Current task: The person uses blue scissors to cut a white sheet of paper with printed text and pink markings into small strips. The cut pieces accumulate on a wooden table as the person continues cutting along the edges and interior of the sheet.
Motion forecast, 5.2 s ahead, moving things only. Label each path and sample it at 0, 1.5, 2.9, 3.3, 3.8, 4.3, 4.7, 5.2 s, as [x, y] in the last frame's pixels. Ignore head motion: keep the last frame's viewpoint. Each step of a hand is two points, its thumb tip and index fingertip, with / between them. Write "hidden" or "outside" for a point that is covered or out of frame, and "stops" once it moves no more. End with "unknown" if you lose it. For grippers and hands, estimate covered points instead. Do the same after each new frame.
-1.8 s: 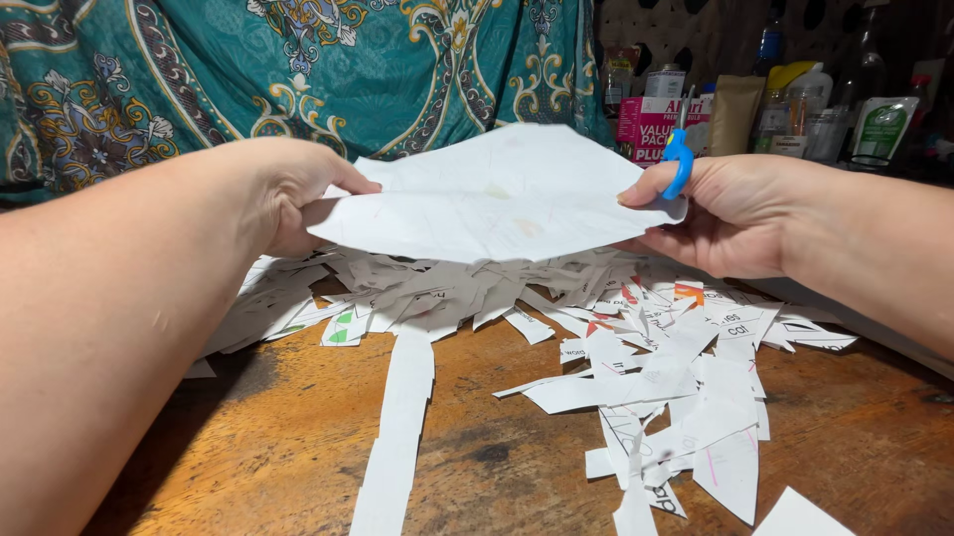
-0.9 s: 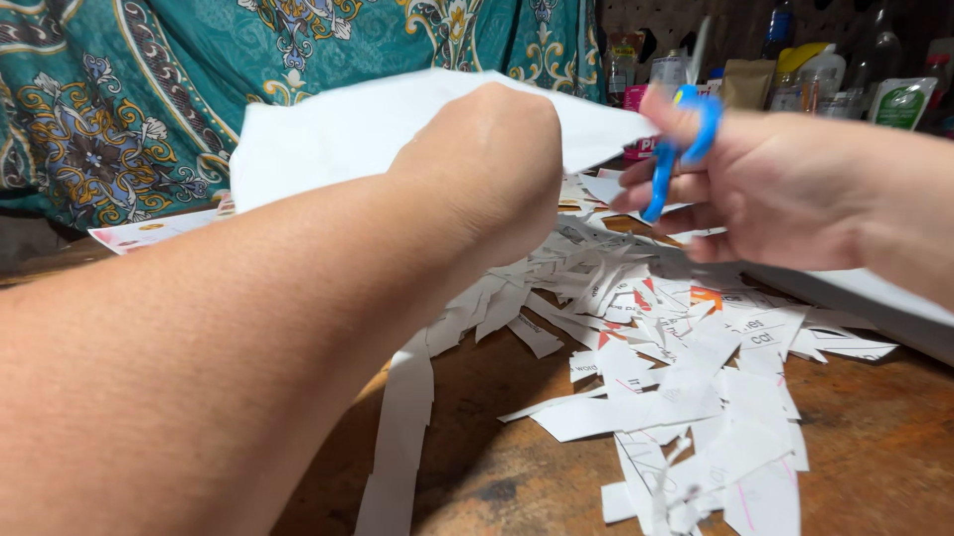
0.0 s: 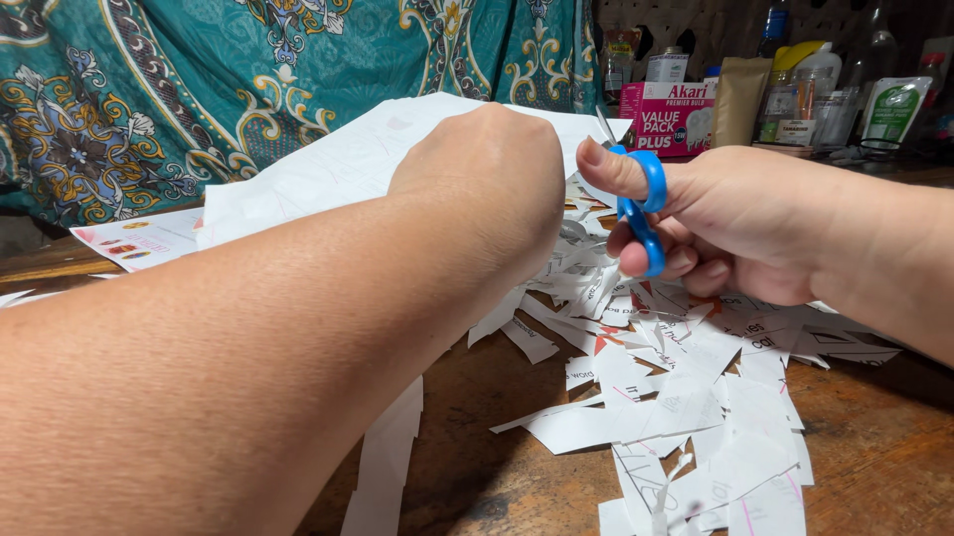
blue scissors: [630, 182] [619, 192] [616, 210] [618, 193] [626, 173] [626, 168] [632, 167] [593, 204]
white paper sheet: [380, 156] [354, 154] [345, 146] [357, 146] [371, 144] [375, 140] [356, 147] [336, 138]
left hand: [508, 216]/[516, 202] [527, 208]/[531, 201] [502, 205]/[510, 194] [532, 207]/[534, 200] [551, 213]/[544, 206] [547, 208]/[548, 205] [519, 207]/[526, 202] [500, 204]/[508, 194]
right hand: [593, 149]/[625, 241] [587, 113]/[605, 212] [572, 145]/[624, 257] [593, 114]/[595, 211] [619, 94]/[628, 209] [617, 88]/[625, 195] [620, 89]/[634, 208] [583, 123]/[603, 284]

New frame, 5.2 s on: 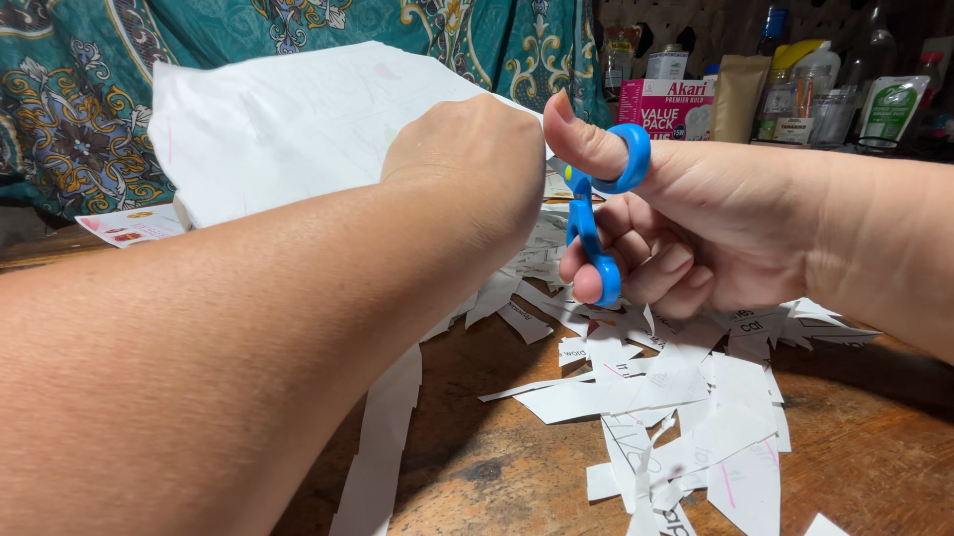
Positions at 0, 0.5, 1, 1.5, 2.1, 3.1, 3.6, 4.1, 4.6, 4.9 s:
blue scissors: [584, 194] [586, 187] [592, 169] [599, 164] [625, 155] [624, 132] [682, 94] [734, 63] [687, 129] [686, 125]
white paper sheet: [331, 131] [342, 125] [336, 114] [350, 115] [365, 120] [398, 163] [544, 235] [548, 172] [514, 168] [517, 163]
left hand: [494, 196]/[502, 187] [516, 189]/[517, 186] [524, 206]/[515, 197] [550, 197]/[534, 192] [572, 201]/[555, 192] [561, 203]/[558, 192] [471, 155]/[403, 193] [428, 155]/[429, 177] [398, 178]/[372, 183] [406, 172]/[374, 188]
right hand: [573, 112]/[595, 273] [573, 105]/[592, 221] [582, 80]/[611, 207] [589, 72]/[604, 186] [605, 73]/[621, 175] [586, 154]/[617, 174] [649, 114]/[648, 123] [678, 76]/[658, 91] [659, 114]/[668, 183] [666, 78]/[661, 150]

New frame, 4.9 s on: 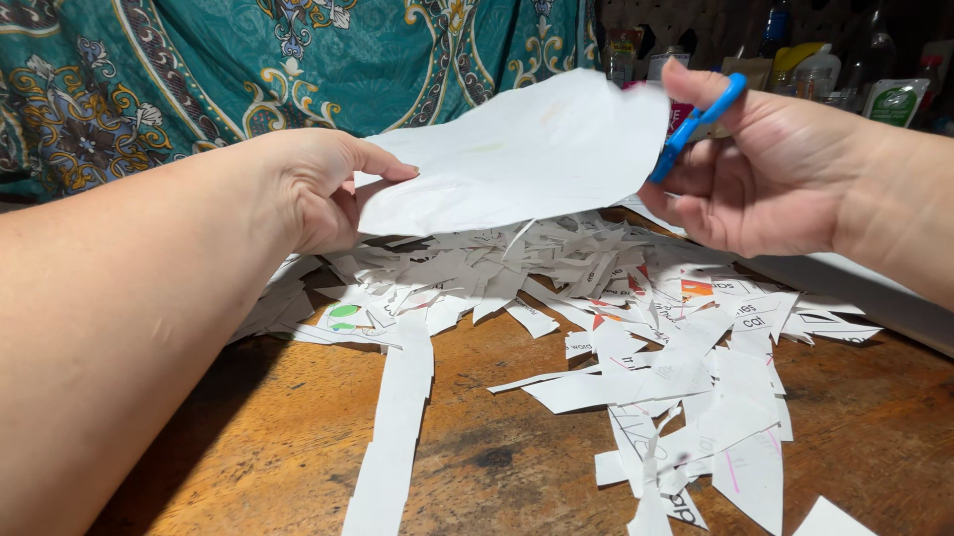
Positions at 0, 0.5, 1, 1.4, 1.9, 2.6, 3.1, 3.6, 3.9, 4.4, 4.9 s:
blue scissors: [689, 125] [733, 96] [672, 147] [669, 148] [670, 149] [668, 163] [663, 170] [663, 166] [664, 158] [679, 166] [675, 156]
white paper sheet: [519, 161] [518, 138] [467, 81] [481, 99] [485, 98] [483, 101] [466, 93] [466, 98] [480, 102] [496, 112] [464, 91]
left hand: [407, 167]/[375, 183] [448, 161]/[441, 172] [435, 132]/[425, 141] [443, 147]/[428, 150] [448, 148]/[437, 154] [444, 149]/[437, 157] [434, 140]/[422, 148] [440, 146]/[432, 152] [438, 148]/[436, 156] [442, 153]/[435, 169] [425, 138]/[416, 147]
right hand: [669, 78]/[663, 150] [654, 114]/[674, 135] [651, 116]/[653, 220] [643, 105]/[656, 209] [651, 93]/[665, 203] [646, 89]/[669, 190] [639, 112]/[666, 220] [635, 106]/[662, 202] [644, 89]/[673, 192] [643, 102]/[678, 174] [661, 100]/[685, 236]

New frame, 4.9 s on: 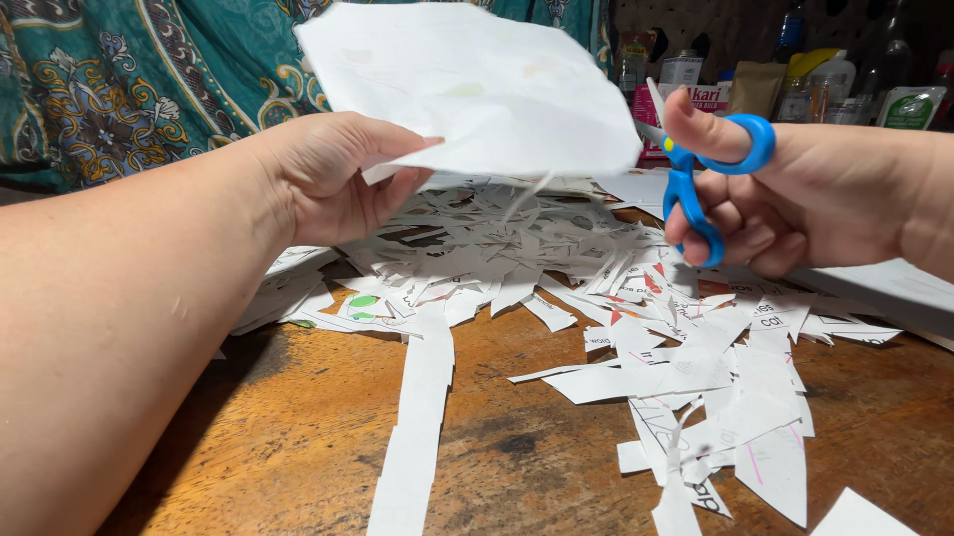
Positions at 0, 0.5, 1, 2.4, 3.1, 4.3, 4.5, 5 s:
blue scissors: [686, 161] [663, 179] [659, 167] [677, 166] [669, 175] [700, 150] [696, 162] [672, 167]
white paper sheet: [477, 92] [466, 86] [474, 96] [505, 119] [491, 113] [524, 145] [519, 149] [496, 140]
left hand: [438, 138]/[428, 146] [439, 132]/[425, 138] [446, 141]/[436, 152] [457, 160]/[455, 171] [432, 153]/[433, 161] [444, 176]/[457, 185] [440, 180]/[453, 186] [421, 168]/[428, 172]
right hand: [674, 104]/[694, 241] [640, 117]/[666, 237] [650, 100]/[659, 220] [646, 92]/[688, 169] [643, 114]/[670, 221] [661, 80]/[693, 169] [656, 94]/[691, 168] [659, 99]/[686, 224]

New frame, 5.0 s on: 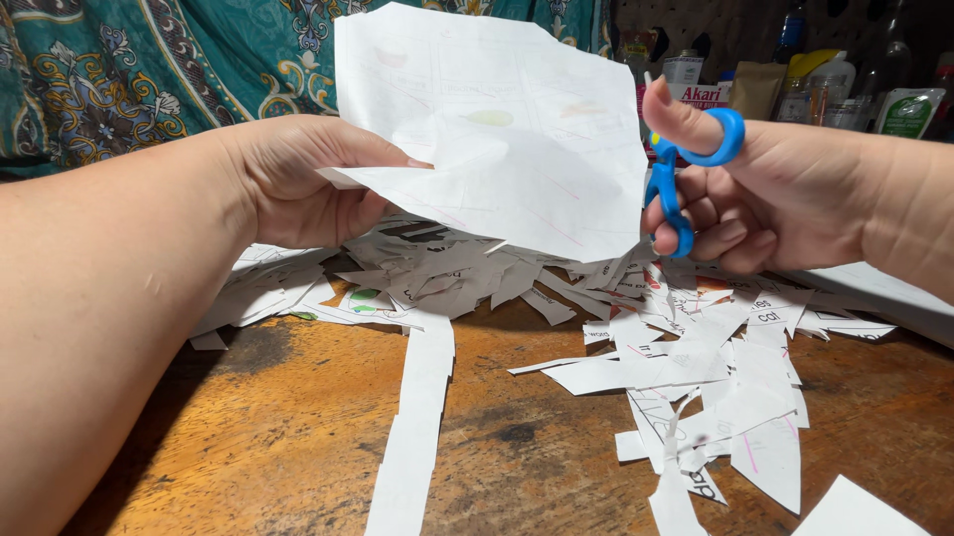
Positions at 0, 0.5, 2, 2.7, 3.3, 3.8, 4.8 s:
blue scissors: [669, 161] [672, 174] [690, 176] [664, 169] [680, 176] stops
white paper sheet: [495, 134] [498, 138] [510, 155] [488, 141] [501, 148] [511, 177] [479, 140]
left hand: [420, 161]/[427, 166] [423, 170]/[436, 176] [413, 169]/[429, 182] [393, 158]/[408, 171] [405, 168]/[427, 177] [415, 188]/[435, 195] [386, 165]/[414, 174]
right hand: [657, 93]/[683, 218] [642, 108]/[678, 191] [657, 115]/[682, 184] [652, 111]/[673, 242] [643, 107]/[662, 184] [645, 103]/[679, 172] [648, 134]/[694, 222]

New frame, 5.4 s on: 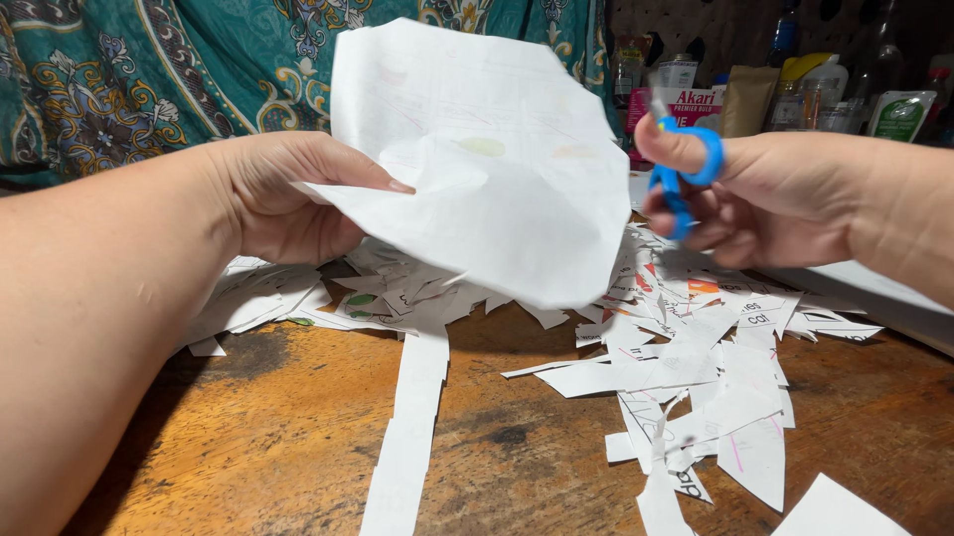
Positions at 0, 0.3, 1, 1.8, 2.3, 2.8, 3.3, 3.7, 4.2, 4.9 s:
blue scissors: [672, 161] [682, 126] [690, 171] [690, 177] [705, 195] [721, 194] [725, 186] [715, 191] [675, 183] [685, 202]
white paper sheet: [484, 161] [506, 154] [478, 169] [486, 190] [503, 194] [514, 199] [519, 213] [516, 223] [486, 221] [480, 222]
left hand: [395, 182]/[415, 184] [435, 172]/[443, 179] [398, 174]/[400, 166] [406, 175]/[404, 170] [423, 169]/[416, 168] [433, 171]/[428, 176] [435, 177]/[436, 183] [437, 184]/[438, 189] [415, 190]/[415, 197] [425, 177]/[429, 174]
right hand: [646, 126]/[666, 203] [623, 163]/[650, 165] [684, 127]/[714, 251] [689, 121]/[750, 215] [659, 137]/[719, 211] [666, 139]/[702, 210] [678, 128]/[742, 209] [660, 136]/[713, 208] [665, 144]/[692, 245] [645, 180]/[694, 229]

